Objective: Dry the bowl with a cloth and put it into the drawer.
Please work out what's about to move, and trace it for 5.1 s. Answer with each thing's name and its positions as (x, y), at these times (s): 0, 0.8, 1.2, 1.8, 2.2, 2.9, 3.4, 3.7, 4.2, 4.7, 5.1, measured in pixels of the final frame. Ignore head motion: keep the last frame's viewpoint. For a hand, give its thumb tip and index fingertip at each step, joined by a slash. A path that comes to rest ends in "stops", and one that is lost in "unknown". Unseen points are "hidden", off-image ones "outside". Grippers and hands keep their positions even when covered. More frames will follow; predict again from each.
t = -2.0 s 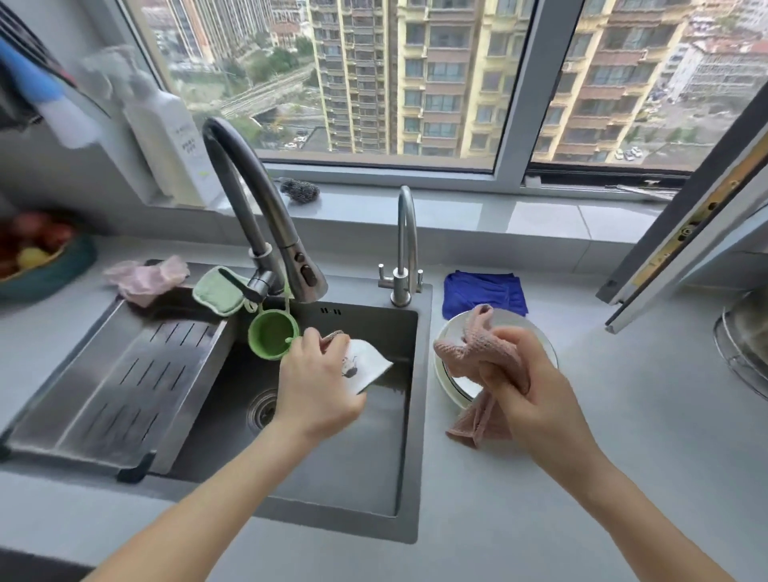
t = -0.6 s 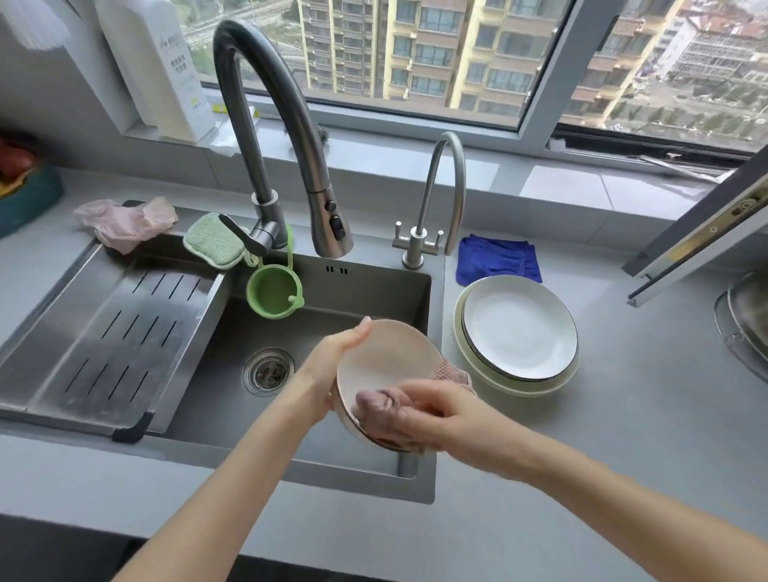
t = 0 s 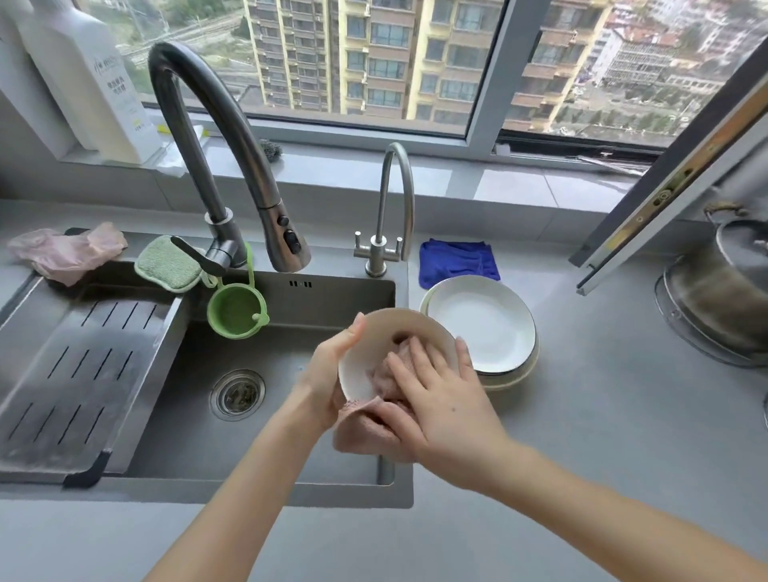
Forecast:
white bowl with dark rim: (394, 362) (394, 377) (411, 391) (414, 392) (418, 400) (392, 352) (480, 287) (558, 276) (573, 240) (594, 235) outside
pink dish cloth: (382, 414) (482, 326) (417, 428) (514, 334) (392, 392) (459, 342) (558, 216) (552, 197) (656, 257) (717, 278) outside
left hand: (366, 316)/(405, 341) (366, 316)/(397, 342) (410, 329)/(420, 360) (381, 339)/(417, 353) (405, 331)/(429, 361) (366, 320)/(388, 337) (461, 340)/(478, 337) (507, 308)/(527, 305) (525, 281)/(533, 270) (560, 295)/(564, 281) (727, 393)/(729, 406)
right hand: (375, 400)/(386, 347) (473, 339)/(470, 275) (409, 420)/(399, 419) (502, 294)/(481, 290) (398, 422)/(374, 409) (470, 367)/(453, 356) (572, 223)/(584, 152) (622, 177)/(583, 203) (639, 244)/(636, 229) (692, 308)/(709, 260) outside

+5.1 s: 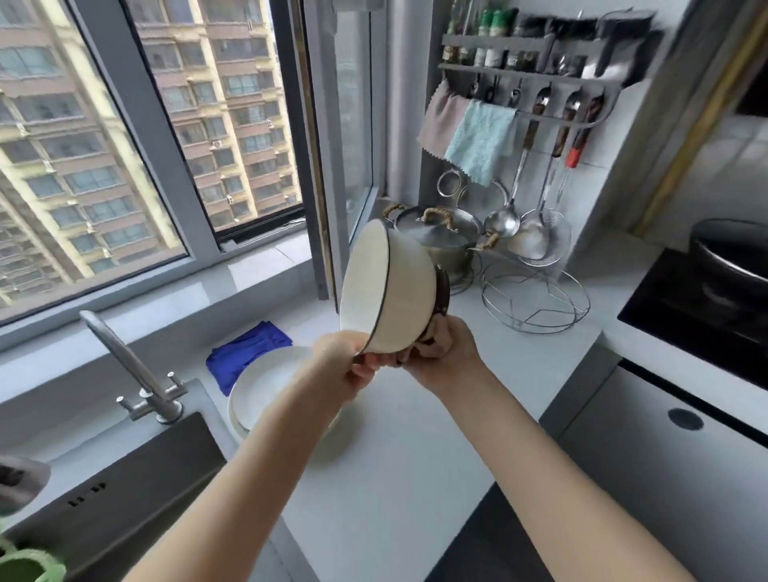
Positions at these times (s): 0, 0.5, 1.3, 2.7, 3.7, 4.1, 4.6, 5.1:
white bowl with dark rim: (391, 290) outside outside outside outside outside outside hidden
pink dish cloth: (426, 340) outside outside outside hidden hidden outside outside
left hand: (386, 339)/(386, 346) (674, 420)/(675, 374) outside outside outside outside outside outside
right hand: (413, 331)/(421, 331) outside outside outside outside outside outside outside

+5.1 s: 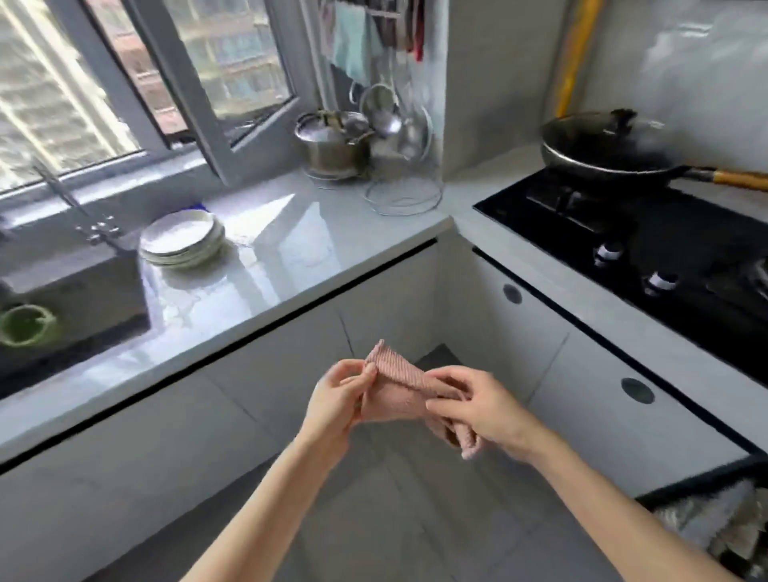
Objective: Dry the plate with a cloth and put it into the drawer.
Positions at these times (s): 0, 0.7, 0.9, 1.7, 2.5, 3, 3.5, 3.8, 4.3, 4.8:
pink dish cloth: (406, 391) (191, 255) (202, 221) (213, 206) (149, 180) (148, 212) (138, 184) (176, 179) (180, 173) (165, 160)
white plate with dark rim: (178, 232) (178, 232) (178, 232) (175, 227) (146, 199) (143, 208) (165, 215) (149, 203) (150, 201) (156, 203)
left hand: (379, 368)/(381, 370) (142, 268)/(150, 280) (138, 259)/(140, 261) (142, 238)/(141, 230) (119, 172)/(127, 194) (120, 179)/(124, 188) (128, 188)/(135, 195) (99, 177)/(103, 185) (113, 207)/(120, 201) (112, 169)/(117, 185)
right hand: (427, 406)/(420, 385) (196, 221)/(190, 232) (209, 194)/(203, 201) (221, 186)/(215, 193) (145, 188)/(150, 182) (157, 218)/(145, 222) (143, 191)/(131, 176) (166, 183)/(163, 180) (172, 182)/(177, 165) (160, 175)/(152, 171)

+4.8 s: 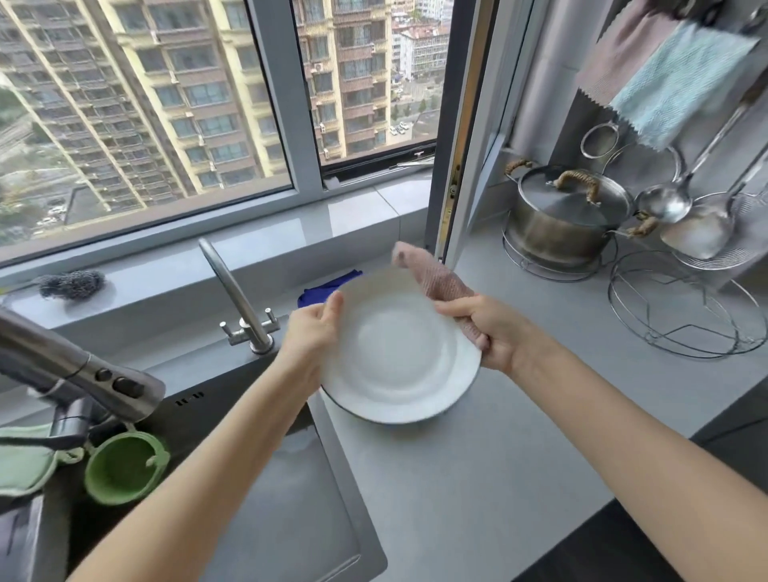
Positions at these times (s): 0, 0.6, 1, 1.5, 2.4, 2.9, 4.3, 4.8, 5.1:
pink dish cloth: (439, 286) (446, 286) (467, 315) (469, 293) (576, 533) outside hidden hidden hidden
white plate with dark rim: (398, 347) (404, 352) (397, 325) (424, 349) (455, 447) outside hidden hidden hidden
left hand: (339, 286)/(343, 314) (355, 298)/(368, 281) (333, 291)/(340, 306) (382, 298)/(385, 284) (345, 424)/(369, 440) outside unknown
right hand: (427, 311)/(411, 300) (430, 314)/(419, 291) (436, 320)/(428, 312) (444, 314)/(439, 306) (563, 507)/(531, 472) outside unknown

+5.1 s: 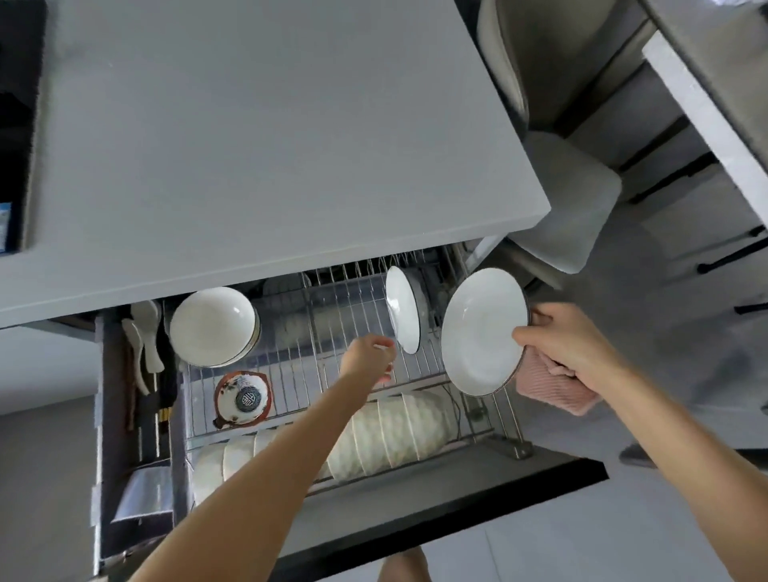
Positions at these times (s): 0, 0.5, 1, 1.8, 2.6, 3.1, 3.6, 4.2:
pink dish cloth: (552, 382) (503, 339) (472, 332) (456, 337) (447, 334) (389, 354) outside hidden
white plate with dark rim: (484, 331) (453, 311) (433, 306) (427, 305) (422, 305) hidden hidden hidden
left hand: (391, 353)/(395, 347) (418, 316)/(410, 313) (416, 315)/(411, 313) (405, 315)/(408, 319) (409, 318)/(409, 321) (366, 309)/(378, 304) outside unknown
right hand: (517, 339)/(519, 336) (469, 312)/(475, 306) (440, 307)/(450, 303) (419, 295)/(433, 272) (408, 293)/(426, 273) (362, 314)/(379, 246) outside unknown

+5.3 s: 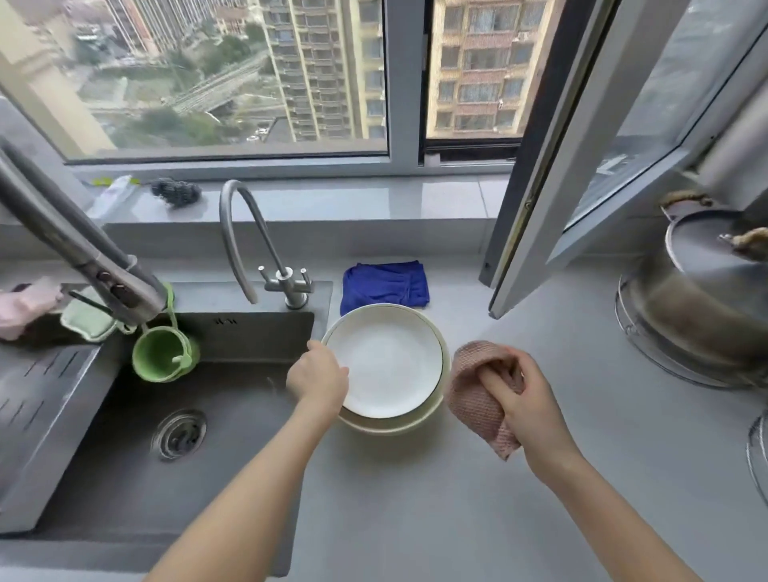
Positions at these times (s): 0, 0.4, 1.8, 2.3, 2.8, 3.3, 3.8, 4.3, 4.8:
pink dish cloth: (482, 394) (477, 396) (348, 324) (349, 392) (426, 336) (417, 347) (429, 374) (423, 312) (431, 373)
white plate with dark rim: (384, 361) (378, 352) (359, 332) (336, 316) (334, 318) (331, 298) (305, 361) (296, 270) (301, 395)
left hand: (344, 366)/(314, 357) (331, 352)/(332, 349) (343, 268)/(351, 292) (318, 263)/(299, 294) (335, 270)/(344, 285) (320, 283)/(323, 268) (337, 302)/(348, 309) (295, 232)/(296, 268) (355, 290)/(361, 319)
right hand: (477, 367)/(482, 349) (481, 369)/(487, 352) (342, 331)/(347, 288) (357, 357)/(372, 398) (419, 293)/(473, 250) (414, 321)/(421, 312) (421, 368)/(427, 318) (407, 305)/(421, 276) (418, 373)/(416, 320)

